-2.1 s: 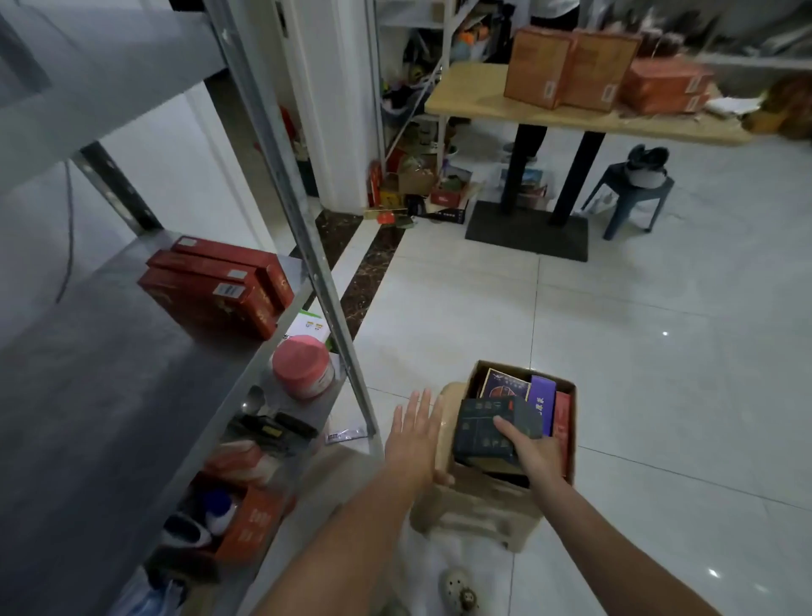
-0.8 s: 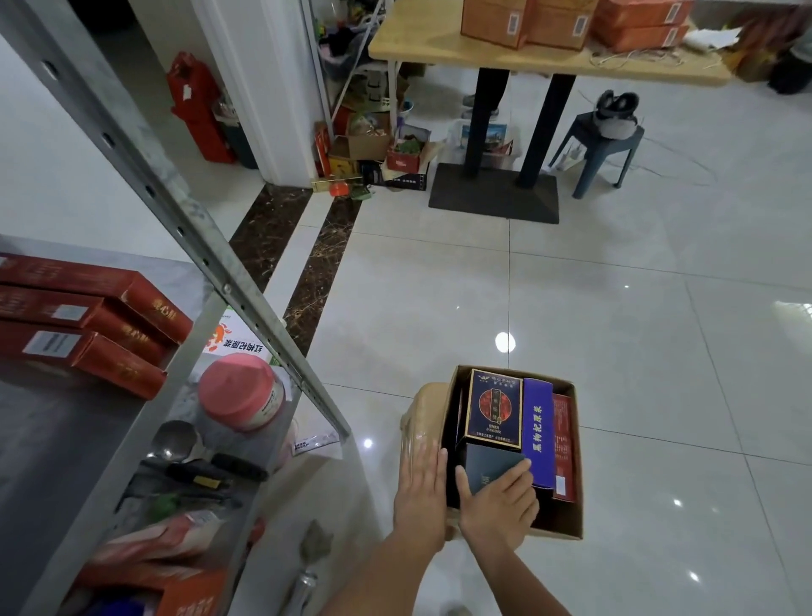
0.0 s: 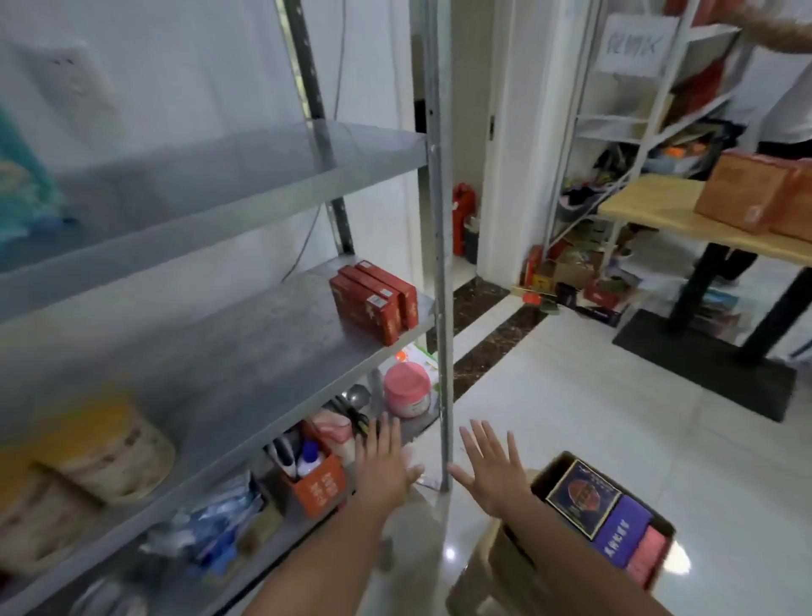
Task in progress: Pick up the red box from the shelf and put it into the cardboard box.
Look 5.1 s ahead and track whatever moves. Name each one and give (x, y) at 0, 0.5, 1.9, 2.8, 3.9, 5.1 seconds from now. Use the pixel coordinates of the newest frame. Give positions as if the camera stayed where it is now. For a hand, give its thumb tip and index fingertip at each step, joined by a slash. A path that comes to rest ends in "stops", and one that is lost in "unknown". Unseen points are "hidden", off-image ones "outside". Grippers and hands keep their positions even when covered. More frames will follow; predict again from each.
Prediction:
red box with gold deer: (363, 311) (363, 311) (314, 350) (320, 335) (322, 348) (321, 328)
left hand: (422, 458)/(391, 412) (321, 386)/(285, 357) (320, 361)/(315, 331) (271, 319)/(260, 317) (256, 311)/(264, 311) (230, 315)/(238, 304)
right hand: (449, 461)/(463, 421) (363, 358)/(376, 319) (345, 323)/(338, 315) (339, 330)/(342, 316) (341, 329)/(338, 337) (345, 313)/(345, 306)

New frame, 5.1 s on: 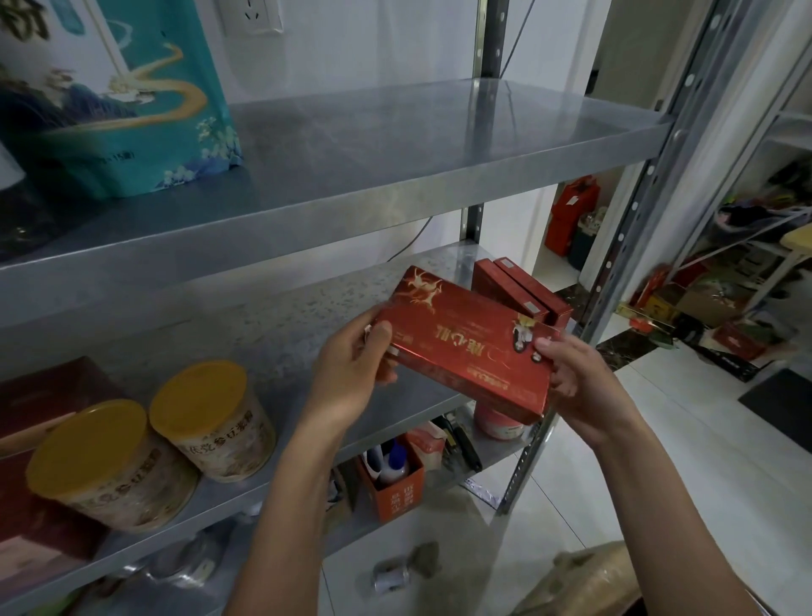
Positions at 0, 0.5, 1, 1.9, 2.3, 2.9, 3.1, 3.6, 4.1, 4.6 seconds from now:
red box with gold deer: (467, 343) (447, 339) (488, 381) (528, 429) (643, 509) outside outside outside outside outside
left hand: (388, 317)/(393, 300) (469, 378)/(478, 338) (479, 350)/(454, 317) (472, 381)/(488, 389) (606, 506)/(610, 458) outside outside outside outside/(676, 602) outside/(680, 595)
right hand: (524, 344)/(517, 329) (523, 319)/(501, 341) (513, 363)/(510, 333) (559, 377)/(557, 388) (631, 517)/(619, 547) outside outside outside outside outside

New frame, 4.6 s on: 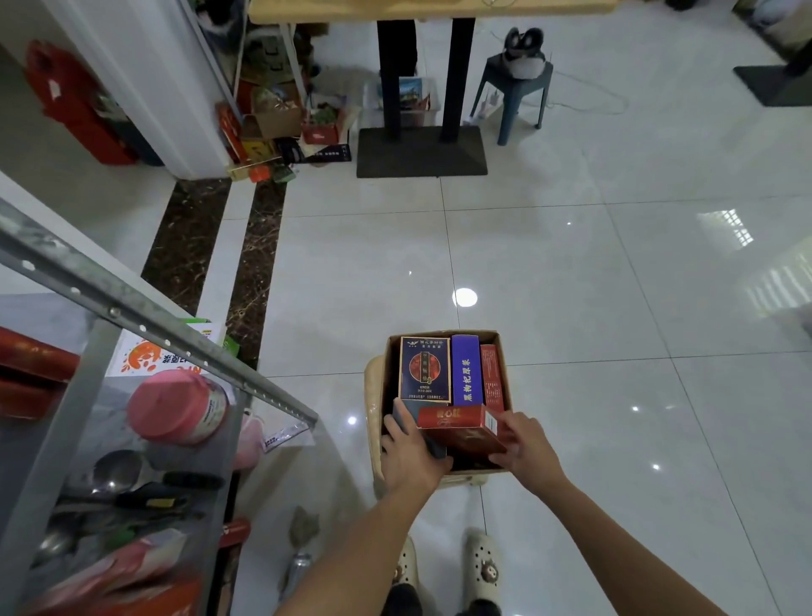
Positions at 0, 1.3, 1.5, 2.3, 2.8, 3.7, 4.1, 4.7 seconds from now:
red box with gold deer: (458, 428) (488, 489) (493, 501) hidden hidden hidden hidden hidden
red box with gold deer: (25, 395) (25, 395) (25, 395) (25, 395) outside outside outside outside
left hand: (452, 452)/(393, 397) (384, 478)/(337, 431) (247, 508)/(155, 485) outside outside outside outside outside
right hand: (493, 459)/(490, 418) (453, 450)/(452, 406) (354, 456)/(341, 395) outside outside outside outside outside

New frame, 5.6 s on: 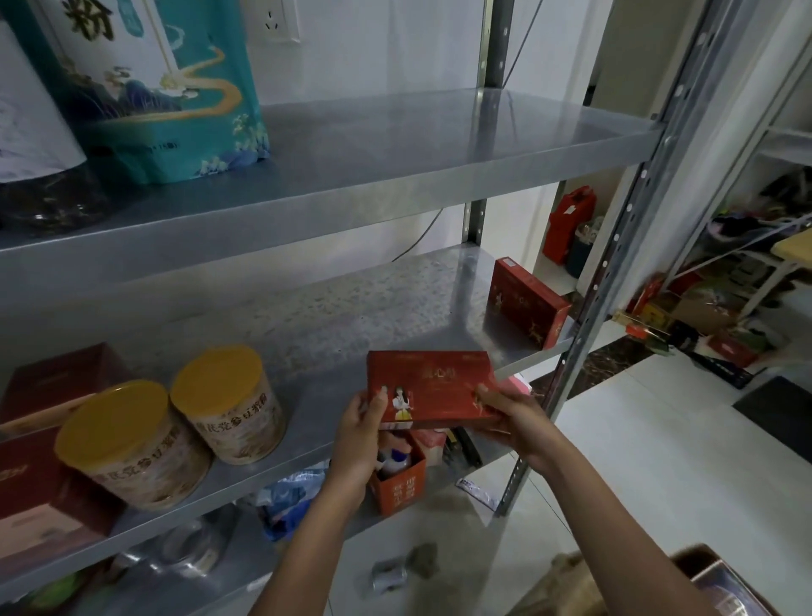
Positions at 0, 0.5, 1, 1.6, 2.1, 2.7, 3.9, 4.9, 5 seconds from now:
red box with gold deer: (431, 387) (447, 387) (472, 391) (478, 387) (483, 361) (476, 344) (512, 384) (488, 398) (474, 401)
left hand: (385, 390)/(390, 397) (431, 432)/(447, 374) (452, 423)/(457, 396) (464, 409)/(445, 359) (475, 425)/(467, 365) (474, 415)/(452, 344) (503, 406)/(489, 366) (463, 346)/(465, 328) (430, 345)/(427, 342)
right hand: (475, 388)/(472, 389) (490, 389)/(484, 396) (508, 371)/(512, 336) (508, 401)/(505, 365) (510, 402)/(513, 367) (499, 407)/(513, 349) (521, 417)/(531, 359) (522, 395)/(520, 366) (518, 395)/(514, 369)

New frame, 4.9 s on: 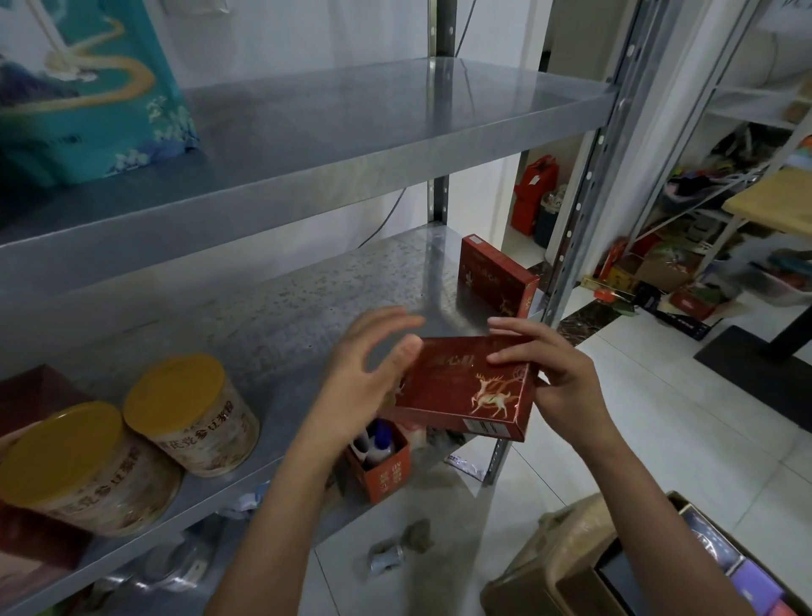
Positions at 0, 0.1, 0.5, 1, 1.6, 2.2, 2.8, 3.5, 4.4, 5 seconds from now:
red box with gold deer: (459, 385) (446, 389) (434, 373) (524, 410) (766, 581) outside outside (789, 614) outside outside
left hand: (429, 336)/(431, 314) (397, 335)/(396, 331) (391, 354)/(385, 344) (469, 410)/(468, 382) (662, 500)/(645, 446) (688, 601)/(690, 545) outside/(706, 570) (687, 609)/(679, 542) (582, 439)/(561, 384) (403, 356)/(366, 320)
right hand: (494, 376)/(490, 347) (490, 378)/(484, 351) (516, 341)/(504, 324) (567, 432)/(572, 409) outside outside outside outside (682, 481)/(686, 449) (472, 349)/(469, 306)

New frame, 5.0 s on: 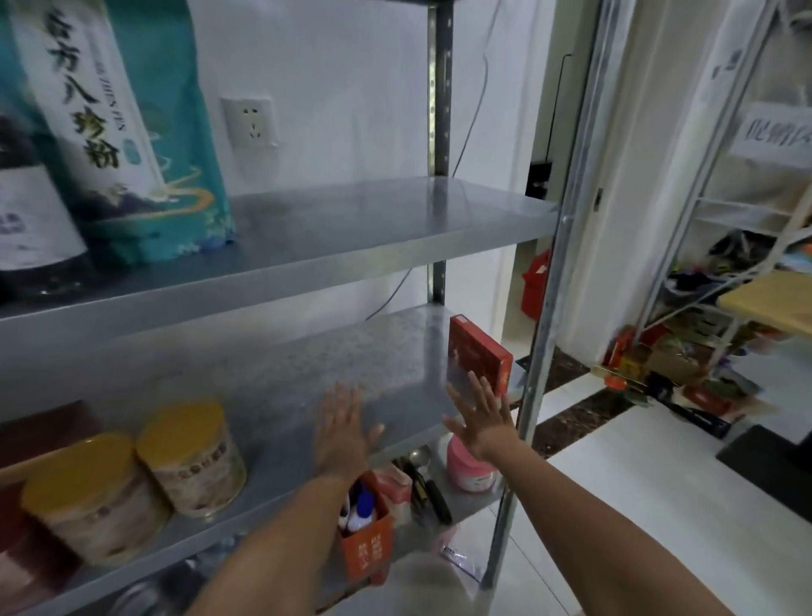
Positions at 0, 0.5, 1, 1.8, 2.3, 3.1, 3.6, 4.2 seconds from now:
red box with gold deer: (480, 354) (480, 354) (470, 352) (462, 407) (488, 421) (498, 450) (504, 435) (494, 446)
left hand: (382, 416)/(353, 381) (386, 423)/(356, 397) (389, 425)/(359, 398) (461, 435)/(466, 399) (479, 412)/(473, 405) (443, 414)/(441, 425) (531, 489)/(531, 427) (468, 395)/(458, 415)
right hand: (440, 412)/(443, 374) (469, 359)/(475, 342) (486, 380)/(470, 364) (486, 415)/(476, 403) (514, 420)/(512, 396) (542, 410)/(520, 402) (564, 402)/(546, 426) (542, 429)/(518, 447)

